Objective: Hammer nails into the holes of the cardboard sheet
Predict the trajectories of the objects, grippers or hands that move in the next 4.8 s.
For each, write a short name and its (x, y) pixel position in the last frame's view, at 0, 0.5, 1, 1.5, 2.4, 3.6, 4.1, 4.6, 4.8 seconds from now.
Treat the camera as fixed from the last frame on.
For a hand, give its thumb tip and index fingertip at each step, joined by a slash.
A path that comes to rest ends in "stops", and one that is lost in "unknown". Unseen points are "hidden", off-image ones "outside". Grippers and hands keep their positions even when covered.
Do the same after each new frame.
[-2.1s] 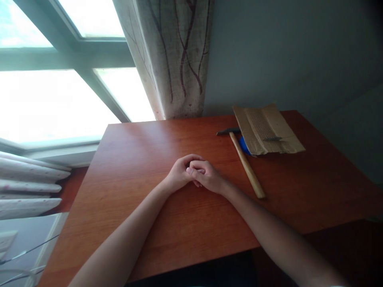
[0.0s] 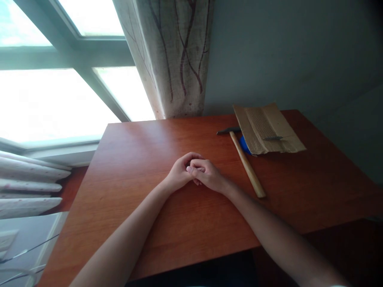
wooden-handled hammer: (244, 158) (244, 158) (244, 158) (244, 158) (241, 158) (123, 204) (131, 206) stops
perforated cardboard sheet: (267, 129) (267, 129) (267, 129) (267, 129) (267, 129) (267, 129) (267, 129) (261, 129) (244, 125)
blue plastic bowl: (245, 144) (245, 144) (245, 144) (245, 144) (245, 144) (245, 144) (245, 144) (240, 146) (228, 149)
left hand: (206, 173)/(202, 162) (208, 174)/(198, 164) (201, 175)/(203, 163) (206, 173)/(199, 168) (177, 194)/(177, 197) (166, 188)/(171, 176) (204, 170)/(204, 165) (248, 129)/(244, 131) (229, 134)/(230, 133)
right hand: (186, 169)/(197, 179) (186, 170)/(197, 180) (187, 174)/(191, 176) (191, 177)/(193, 177) (243, 167)/(247, 168) (147, 215)/(141, 194) (242, 177)/(241, 180) (292, 128)/(272, 130) (275, 126)/(255, 125)

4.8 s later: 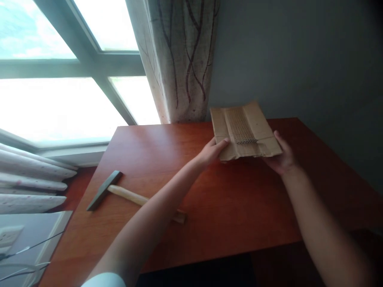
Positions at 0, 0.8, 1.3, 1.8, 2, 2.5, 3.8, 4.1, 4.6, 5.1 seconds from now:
perforated cardboard sheet: (244, 131) (156, 139) (155, 141) (154, 138) (152, 139) (156, 151) (165, 146) (169, 144) stops
blue plastic bowl: (228, 153) (162, 162) (158, 164) (158, 164) (158, 164) hidden hidden hidden hidden hidden
metal nail: hidden hidden hidden hidden hidden hidden hidden (154, 156) (113, 150) (136, 175)
left hand: (230, 139)/(230, 138) (142, 148)/(151, 147) (137, 147)/(145, 147) (134, 147)/(136, 149) (131, 147)/(132, 148) (131, 154)/(141, 152) (149, 162)/(152, 157) (156, 157)/(159, 157) (107, 147)/(108, 147) (137, 177)/(135, 179)
right hand: (273, 132)/(255, 130) (183, 133)/(172, 137) (180, 131)/(179, 135) (175, 136)/(177, 132) (176, 135)/(178, 131) (180, 148)/(181, 136) (160, 166)/(158, 150) (165, 164)/(164, 148) (166, 161)/(164, 146) (166, 160)/(165, 146)

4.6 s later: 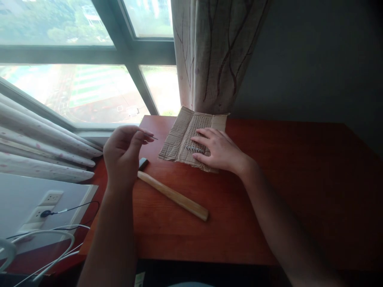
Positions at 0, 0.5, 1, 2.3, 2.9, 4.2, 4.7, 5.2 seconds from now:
metal nail: (153, 138) (163, 164) (162, 167) hidden (165, 171) hidden hidden hidden
metal nail: hidden hidden hidden hidden hidden (192, 142) (163, 171) (161, 175)
left hand: (145, 134)/(145, 134) (162, 166)/(160, 167) (162, 165)/(161, 166) (161, 165)/(159, 165) (152, 153)/(153, 150) (188, 138)/(189, 139) (160, 168)/(156, 172) (149, 161)/(145, 165)

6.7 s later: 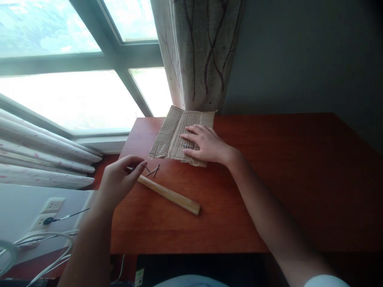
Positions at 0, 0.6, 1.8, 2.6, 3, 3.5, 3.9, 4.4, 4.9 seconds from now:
metal nail: hidden hidden (184, 145) (154, 166) hidden hidden hidden hidden hidden
metal nail: hidden hidden hidden hidden hidden hidden (181, 135) (160, 174) hidden
left hand: (147, 165)/(144, 166) (156, 167)/(151, 170) (180, 147)/(183, 146) (154, 163)/(150, 166) (156, 168)/(149, 172) (178, 146)/(179, 142) (174, 132)/(175, 132) (157, 169)/(156, 172) (158, 167)/(157, 168)

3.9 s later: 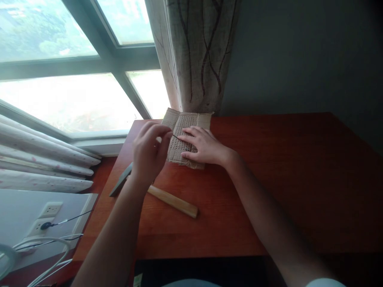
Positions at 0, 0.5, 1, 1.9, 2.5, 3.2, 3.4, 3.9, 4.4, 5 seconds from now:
metal nail: (177, 138) (158, 177) hidden hidden hidden hidden hidden hidden hidden hidden
metal nail: hidden hidden hidden hidden (183, 139) (152, 176) (152, 175) (156, 182) stops
metal nail: hidden hidden hidden hidden hidden hidden hidden hidden (184, 146) (175, 134)
left hand: (170, 135)/(172, 135) (155, 172)/(154, 175) (156, 170)/(155, 171) (176, 149)/(179, 147) (175, 134)/(176, 133) (151, 172)/(152, 171) (153, 172)/(153, 173) (141, 159)/(141, 160) (182, 147)/(183, 144) (168, 129)/(171, 130)

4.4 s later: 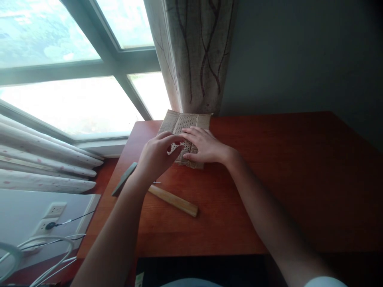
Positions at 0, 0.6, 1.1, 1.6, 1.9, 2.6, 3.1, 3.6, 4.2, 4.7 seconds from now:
perforated cardboard sheet: (181, 139) (181, 139) (181, 139) (181, 139) (181, 139) (181, 137) (159, 132) (155, 130) stops
metal nail: (184, 146) (174, 135) (149, 172) (155, 178) (156, 182) stops
left hand: (181, 147)/(183, 144) (168, 130)/(171, 131) (143, 168)/(142, 170) (147, 173)/(143, 177) (147, 170)/(145, 174) (156, 168)/(156, 170) (155, 168)/(156, 170) (198, 170)/(202, 167) (213, 153)/(213, 156) (218, 150)/(219, 164)
right hand: (184, 157)/(180, 135) (185, 158)/(180, 135) (185, 158)/(180, 135) (185, 158)/(179, 136) (185, 158)/(180, 136) (195, 132)/(204, 133) (172, 126)/(172, 125) (202, 136)/(202, 142) (217, 145)/(215, 152) (218, 153)/(222, 166)

